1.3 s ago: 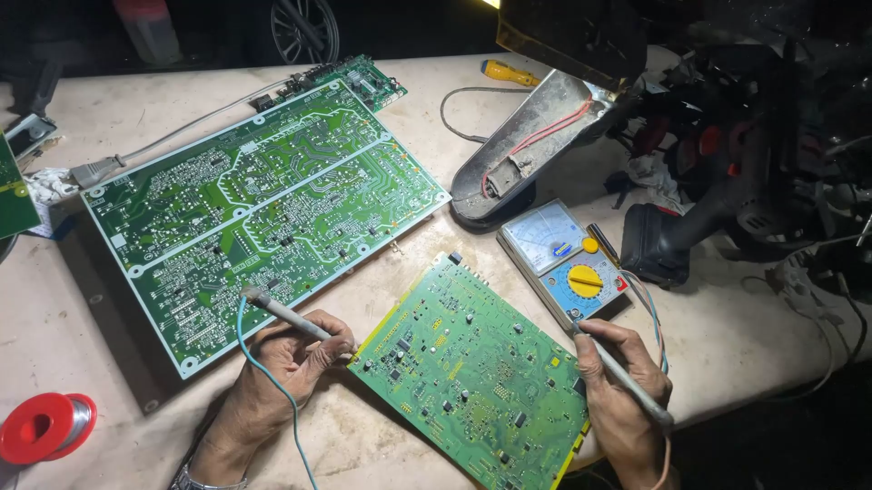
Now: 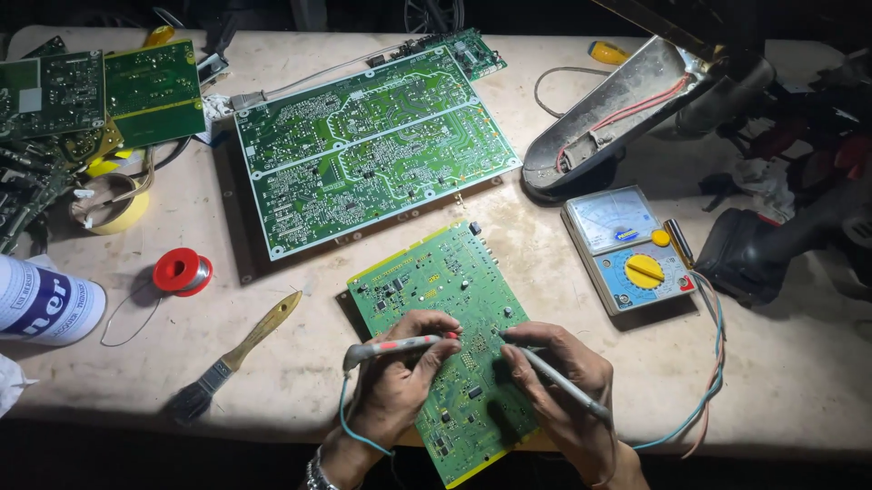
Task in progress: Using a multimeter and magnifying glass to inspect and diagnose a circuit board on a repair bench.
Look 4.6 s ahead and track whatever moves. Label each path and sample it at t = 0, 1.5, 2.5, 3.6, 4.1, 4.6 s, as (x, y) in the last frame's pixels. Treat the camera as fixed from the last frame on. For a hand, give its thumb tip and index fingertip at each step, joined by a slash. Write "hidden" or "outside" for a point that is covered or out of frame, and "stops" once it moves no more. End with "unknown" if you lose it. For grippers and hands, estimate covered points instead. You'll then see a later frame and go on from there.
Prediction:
green circuit board with yellow edges: (447, 347) (448, 356) (476, 309) (484, 305) stops
red-tipped multimeter probe with teal lead: (398, 346) (312, 399) (358, 341) (361, 344) (360, 345) (383, 351)
black-tipped multimeter probe with orange lead: (559, 380) (580, 383) (595, 353) hidden hidden hidden
left hand: (457, 345)/(457, 332) (335, 372)/(363, 361) (384, 318)/(399, 305) (392, 320)/(406, 314) (392, 321)/(408, 316) (425, 346)/(431, 344)
right hand: (504, 355)/(507, 334) (532, 357)/(532, 336) (560, 317)/(562, 299) unknown

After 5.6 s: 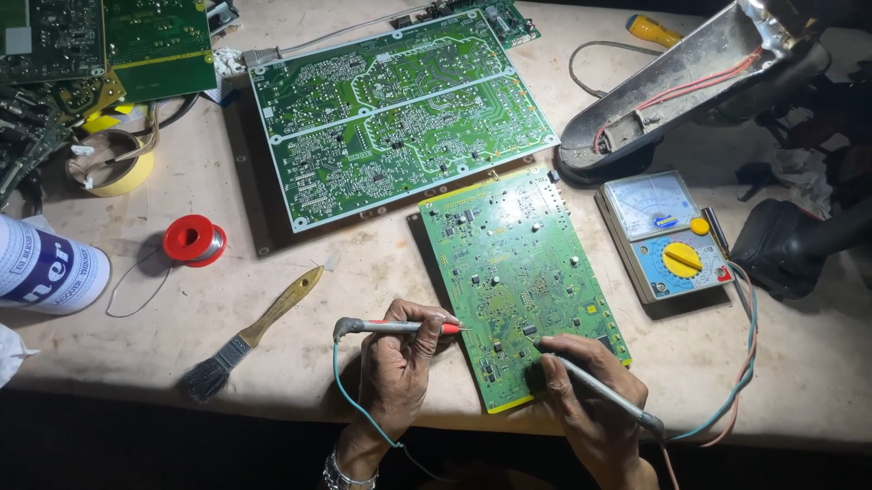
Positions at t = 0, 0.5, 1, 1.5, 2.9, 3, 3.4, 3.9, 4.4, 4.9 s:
red-tipped multimeter probe with teal lead: (396, 327) (408, 342) (412, 353) (412, 352) (439, 378) (438, 377) (436, 375) (463, 413) (444, 406) (433, 387)
black-tipped multimeter probe with orange lead: (602, 389) (621, 433) (610, 435) (610, 429) (609, 436) (609, 433) (610, 432) (601, 441) (601, 445) (626, 427)
left hand: (438, 320)/(446, 325) (451, 335)/(458, 340) (456, 346)/(463, 346) (457, 346)/(461, 343) (485, 369)/(485, 360) (485, 366)/(483, 358) (484, 362)/(481, 357) (512, 403)/(511, 395) (491, 397)/(495, 388) (479, 377)/(482, 368)
right hand: (545, 363)/(547, 343) (560, 398)/(562, 381) (550, 406)/(552, 397) (548, 401)/(552, 395) (548, 400)/(551, 397) (549, 398)/(550, 397) (550, 396)/(552, 394) (539, 399)/(540, 394) (531, 400)/(534, 392) (562, 399)/(562, 386)

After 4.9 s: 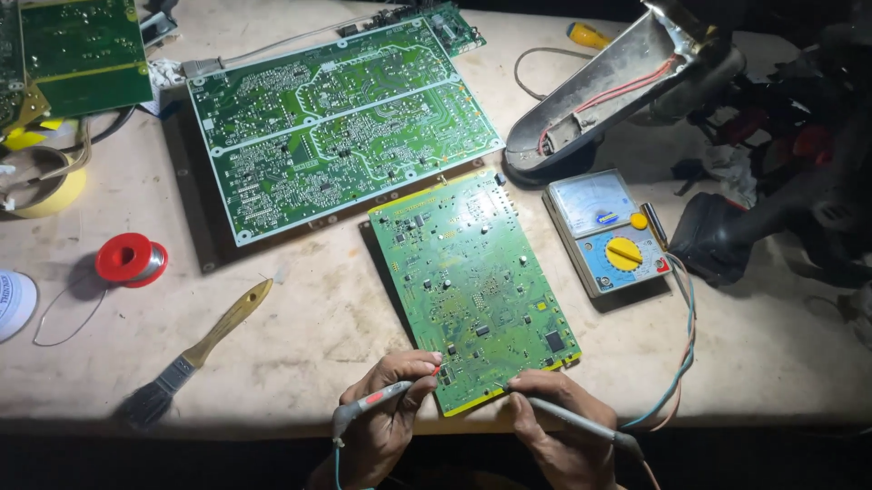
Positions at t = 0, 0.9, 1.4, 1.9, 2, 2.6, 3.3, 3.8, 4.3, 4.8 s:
black-tipped multimeter probe with orange lead: (574, 419) (560, 425) (560, 427) (561, 428) (561, 428) (560, 426) (562, 433) (561, 432) (560, 431) (556, 425)
right hand: (513, 397)/(513, 384) (500, 406)/(504, 393) stops

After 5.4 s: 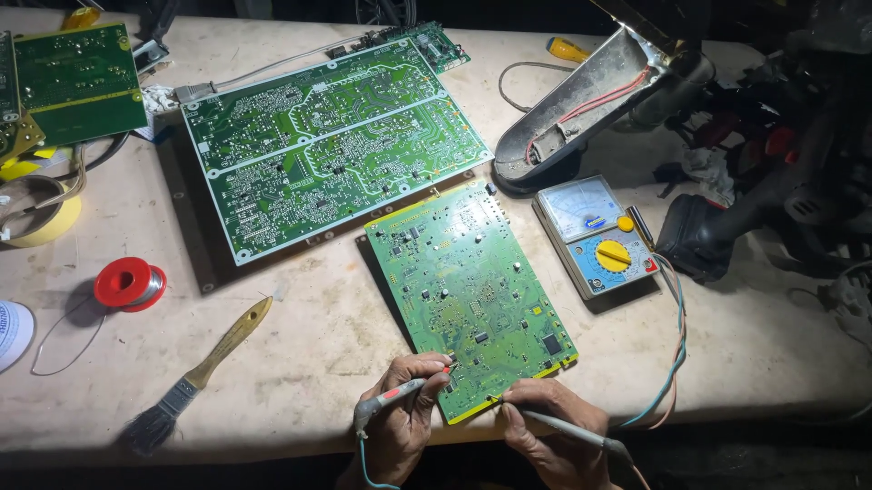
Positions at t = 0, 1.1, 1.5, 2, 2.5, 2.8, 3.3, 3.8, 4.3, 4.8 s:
red-tipped multimeter probe with teal lead: (399, 392) (399, 390) (400, 391) (403, 392) (391, 399) (421, 443) (430, 453) (432, 452) (437, 446) (430, 450)
black-tipped multimeter probe with orange lead: (564, 427) (561, 424) (564, 424) (567, 426) (567, 420) (576, 406) (562, 394) (531, 390) stops
left hand: (443, 377)/(443, 371) (441, 374)/(440, 369) (441, 373)/(441, 368) (446, 377)/(444, 371) (435, 384)/(437, 375) (469, 424)/(466, 410) (478, 430)/(471, 416) (477, 428)/(474, 416) stops
right hand: (504, 409)/(507, 397) (507, 403)/(509, 395) (507, 403)/(509, 394) (504, 404)/(509, 394) (506, 403)/(508, 391) (515, 393)/(514, 381) (503, 383)/(503, 371) (481, 383)/(477, 369) stops

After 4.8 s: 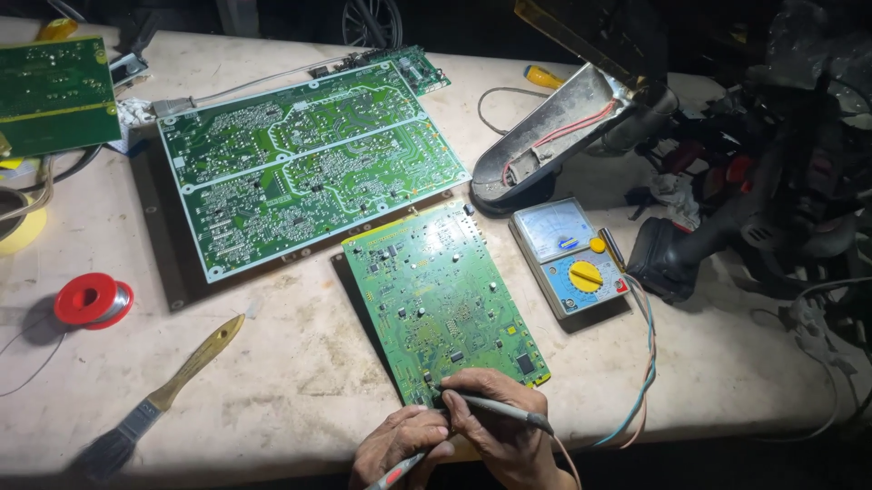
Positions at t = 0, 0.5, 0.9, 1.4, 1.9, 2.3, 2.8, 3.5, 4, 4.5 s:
red-tipped multimeter probe with teal lead: (401, 471) (399, 466) (390, 466) (371, 428) stops
black-tipped multimeter probe with orange lead: (496, 407) (550, 438) (537, 439) stops
left hand: (452, 442)/(443, 434) (448, 445)/(446, 435) (439, 442)/(439, 430) (415, 404)/(413, 396) (417, 405)/(414, 396) (417, 404)/(416, 395) stops
right hand: (451, 396)/(447, 387) (490, 424)/(490, 411) (479, 430)/(482, 415) stops

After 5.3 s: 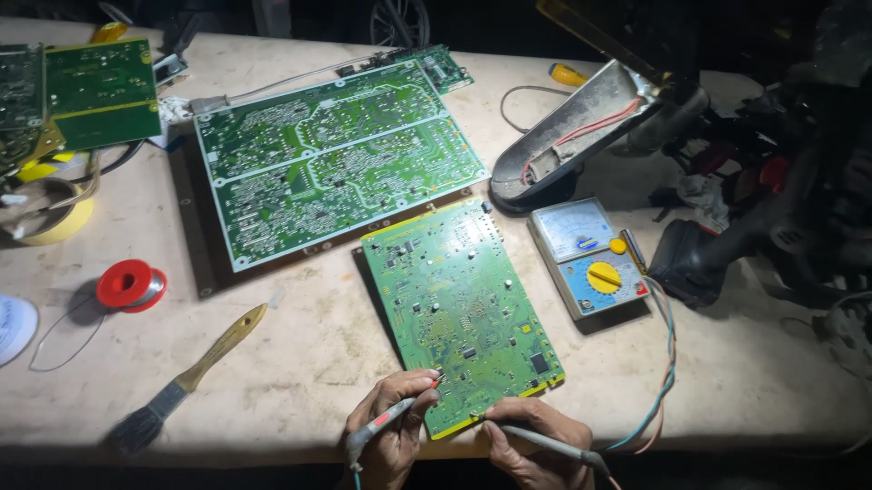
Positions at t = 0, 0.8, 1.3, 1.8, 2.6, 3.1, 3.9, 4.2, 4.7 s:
red-tipped multimeter probe with teal lead: (388, 415) (384, 417) (382, 419) (383, 416) (382, 416) (415, 443) (372, 436) (375, 433) (389, 427)
left hand: (434, 393)/(433, 387) (426, 397)/(425, 390) (425, 395)/(426, 387) (426, 389)/(425, 386) (426, 390)/(426, 386) (443, 438)/(451, 416) (423, 414)/(425, 403) (422, 408)/(423, 399) (433, 400)/(429, 390)

